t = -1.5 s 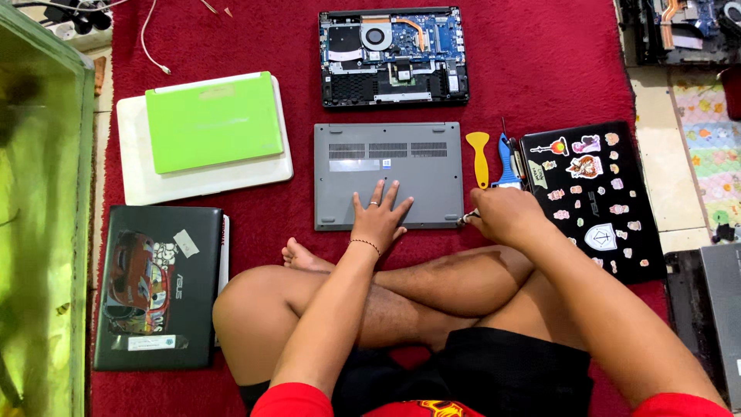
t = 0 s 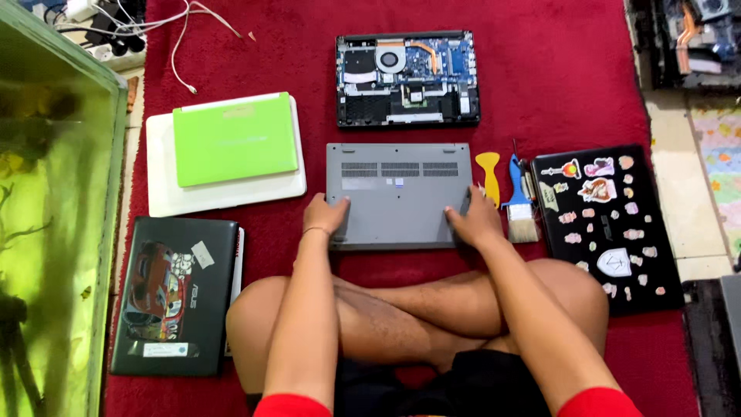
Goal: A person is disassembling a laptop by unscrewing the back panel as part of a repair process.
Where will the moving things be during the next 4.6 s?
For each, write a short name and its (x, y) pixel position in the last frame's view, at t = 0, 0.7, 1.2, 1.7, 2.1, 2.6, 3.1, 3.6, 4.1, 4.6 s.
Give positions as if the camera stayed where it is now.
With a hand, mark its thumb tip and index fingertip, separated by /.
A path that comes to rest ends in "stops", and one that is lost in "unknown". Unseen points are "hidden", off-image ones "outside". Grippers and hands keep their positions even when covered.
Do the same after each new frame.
silver-grey laptop: (398, 196) (461, 158) (427, 166) (405, 205) (406, 210) (463, 150) (585, 86) (557, 86) stops
left hand: (346, 200)/(327, 197) (446, 194)/(437, 171) (347, 180)/(341, 198) (334, 187)/(337, 206) (324, 187)/(332, 206) (362, 138)/(362, 126) (514, 113)/(510, 99) (517, 112)/(484, 92) (572, 171)/(579, 153) (580, 169)/(571, 149)
right hand: (447, 209)/(473, 188) (436, 221)/(476, 200) (519, 197)/(515, 176) (473, 187)/(477, 202) (474, 185)/(476, 207) (550, 170)/(546, 182) (664, 83)/(668, 91) (619, 94)/(630, 99) (658, 253)/(685, 246) (614, 296)/(611, 308)

